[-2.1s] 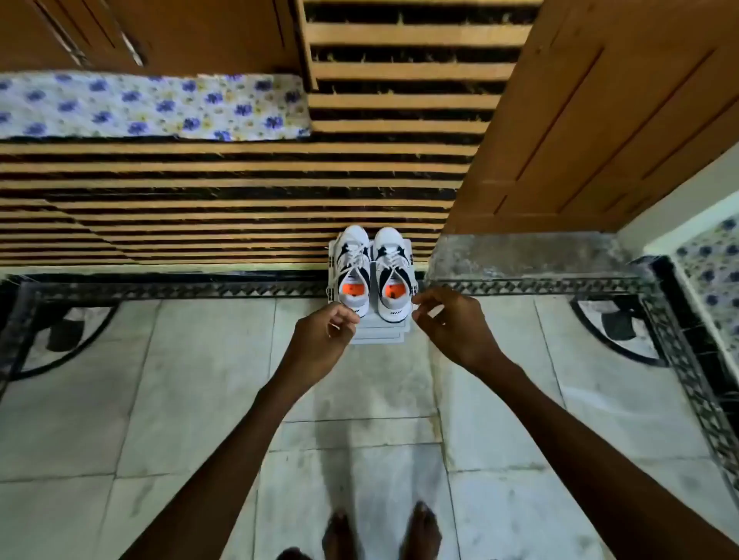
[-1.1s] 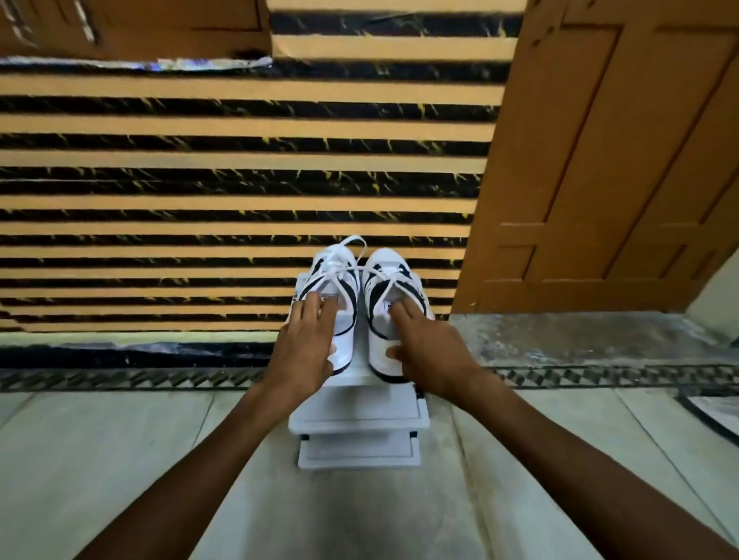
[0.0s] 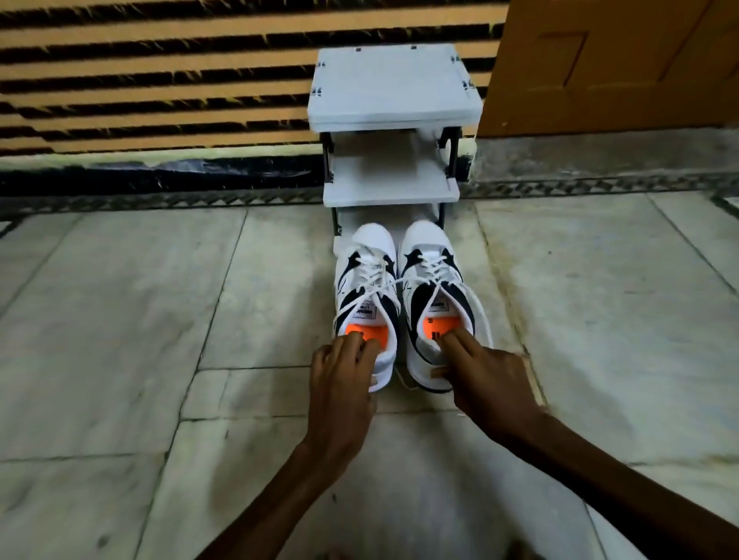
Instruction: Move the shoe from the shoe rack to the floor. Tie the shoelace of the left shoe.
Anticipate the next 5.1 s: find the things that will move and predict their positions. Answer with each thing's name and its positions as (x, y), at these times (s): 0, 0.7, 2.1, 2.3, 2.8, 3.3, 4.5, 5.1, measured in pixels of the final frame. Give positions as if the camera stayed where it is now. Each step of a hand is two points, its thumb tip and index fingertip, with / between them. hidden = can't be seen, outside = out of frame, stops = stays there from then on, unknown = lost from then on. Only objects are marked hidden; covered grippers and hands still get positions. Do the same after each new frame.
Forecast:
white and black sneaker with orange insole: (368, 304) (364, 321) stops
left hand: (359, 399)/(374, 365) (393, 350)/(379, 349) (362, 307)/(360, 306) (355, 298)/(353, 296) (357, 312)/(356, 308) (344, 256)/(349, 257) (369, 282)/(363, 286) (336, 249)/(341, 265)
right hand: (464, 382)/(450, 358) (439, 365)/(438, 337) (430, 277)/(438, 241) (422, 287)/(418, 287) (362, 305)/(369, 314) (371, 268)/(365, 276) (374, 277)/(374, 286) (378, 267)/(380, 277)

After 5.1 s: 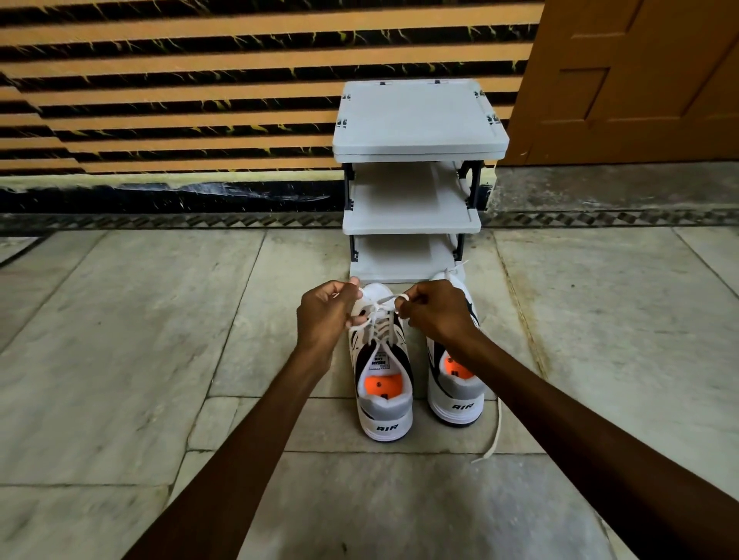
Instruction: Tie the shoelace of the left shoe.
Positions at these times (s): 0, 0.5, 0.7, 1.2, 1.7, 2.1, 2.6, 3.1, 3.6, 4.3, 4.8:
left hand: (356, 281)/(361, 297) (340, 336)/(341, 336) (376, 339)/(371, 340) (357, 344)/(362, 340) (357, 327)/(365, 344) (367, 310)/(370, 307) (375, 306)/(373, 298) (384, 325)/(383, 295) (380, 323)/(378, 293) (370, 331)/(370, 304) (372, 321)/(391, 318)
right hand: (399, 301)/(400, 310) (442, 326)/(443, 291) (399, 343)/(394, 332) (397, 346)/(404, 344) (398, 338)/(401, 345) (395, 296)/(387, 304) (391, 300)/(386, 304) (395, 322)/(381, 319) (379, 317)/(387, 301) (386, 329)/(367, 299) (393, 339)/(373, 316)

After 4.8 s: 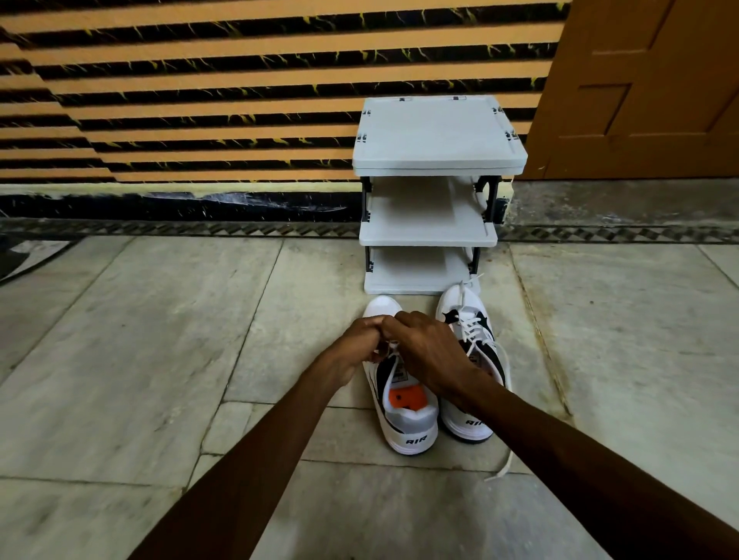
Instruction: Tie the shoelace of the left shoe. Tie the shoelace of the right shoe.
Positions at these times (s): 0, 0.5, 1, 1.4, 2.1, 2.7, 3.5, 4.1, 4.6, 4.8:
white and black sneaker with orange insole: (398, 373) (399, 373) (398, 374) (398, 372) (397, 372) (398, 372) (387, 368) (382, 359) stops
white and black sneaker with orange insole: (466, 361) (466, 361) (466, 361) (466, 361) (466, 361) (466, 361) (466, 361) (465, 362) (468, 371) (465, 380)
left hand: (386, 332)/(405, 330) (384, 329)/(380, 335) (371, 336)/(377, 338) (376, 329)/(368, 344) (369, 325)/(352, 328) (374, 328)/(358, 332) (386, 362)/(374, 349) (401, 335)/(408, 320) (461, 377)/(456, 348) (456, 387)/(449, 354)
right hand: (407, 351)/(388, 328) (408, 351)/(405, 348) (412, 339)/(416, 348) (414, 313)/(406, 330) (406, 333)/(405, 360) (410, 339)/(407, 365) (395, 365)/(406, 359) (462, 346)/(462, 343) (490, 382)/(483, 361) (486, 394)/(479, 368)

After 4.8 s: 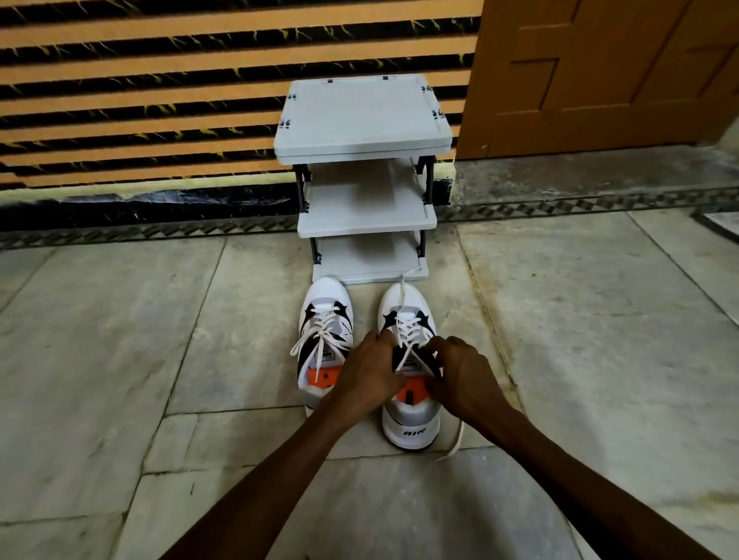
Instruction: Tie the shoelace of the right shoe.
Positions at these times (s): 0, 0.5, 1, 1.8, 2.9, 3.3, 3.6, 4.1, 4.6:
left hand: (400, 373)/(393, 341) (416, 352)/(406, 344) (388, 284)/(395, 292) (408, 346)/(406, 347) (392, 307)/(398, 317) (423, 344)/(415, 332) (423, 329)/(420, 334) (420, 338)/(417, 338) (419, 331)/(413, 333)
right hand: (429, 377)/(422, 352) (422, 332)/(425, 346) (424, 272)/(410, 287) (398, 344)/(418, 349) (413, 299)/(407, 319) (419, 304)/(423, 319) (419, 306)/(418, 312) stops

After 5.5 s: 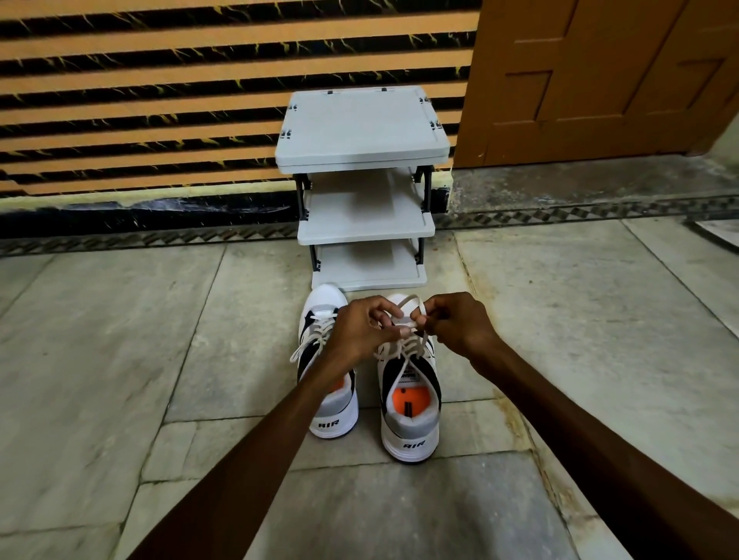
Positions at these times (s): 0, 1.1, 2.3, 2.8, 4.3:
left hand: (408, 329)/(403, 318) (408, 342)/(405, 340) (388, 335)/(384, 327) (389, 356)/(392, 351) (405, 324)/(403, 320)
right hand: (417, 318)/(416, 320) (416, 317)/(415, 318) (431, 339)/(439, 319) (416, 357)/(423, 353) (427, 323)/(416, 322)

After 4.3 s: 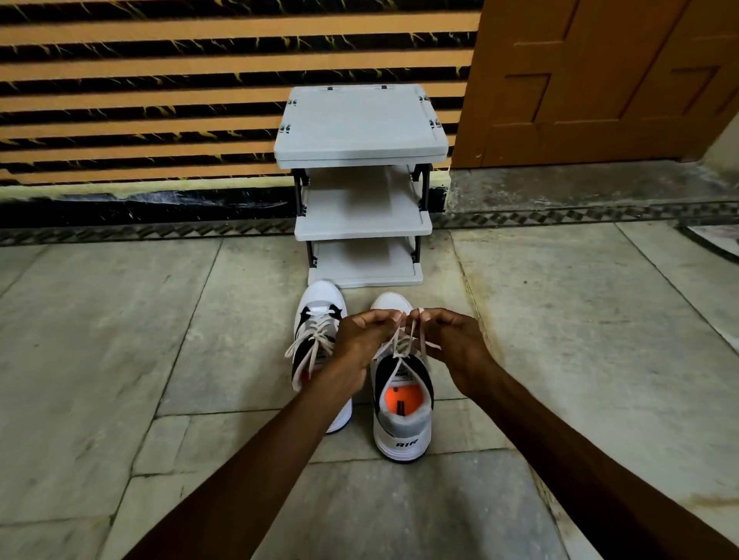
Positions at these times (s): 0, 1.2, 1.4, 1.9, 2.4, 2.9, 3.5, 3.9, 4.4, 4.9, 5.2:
left hand: (400, 321)/(399, 317) (406, 332)/(413, 314) (408, 337)/(415, 313) (402, 344)/(413, 319) (393, 340)/(401, 316) (390, 329)/(406, 335) (376, 325)/(364, 325) (386, 326)/(373, 330) (388, 321)/(367, 320) (381, 322)/(363, 313) (382, 321)/(363, 312)
right hand: (422, 321)/(412, 319) (417, 333)/(406, 321) (411, 332)/(410, 323) (400, 327)/(412, 317) (401, 343)/(408, 315) (403, 346)/(392, 331) (433, 363)/(426, 363) (413, 341)/(415, 340) (414, 325)/(414, 354) (412, 333)/(414, 362) (413, 336)/(407, 365)

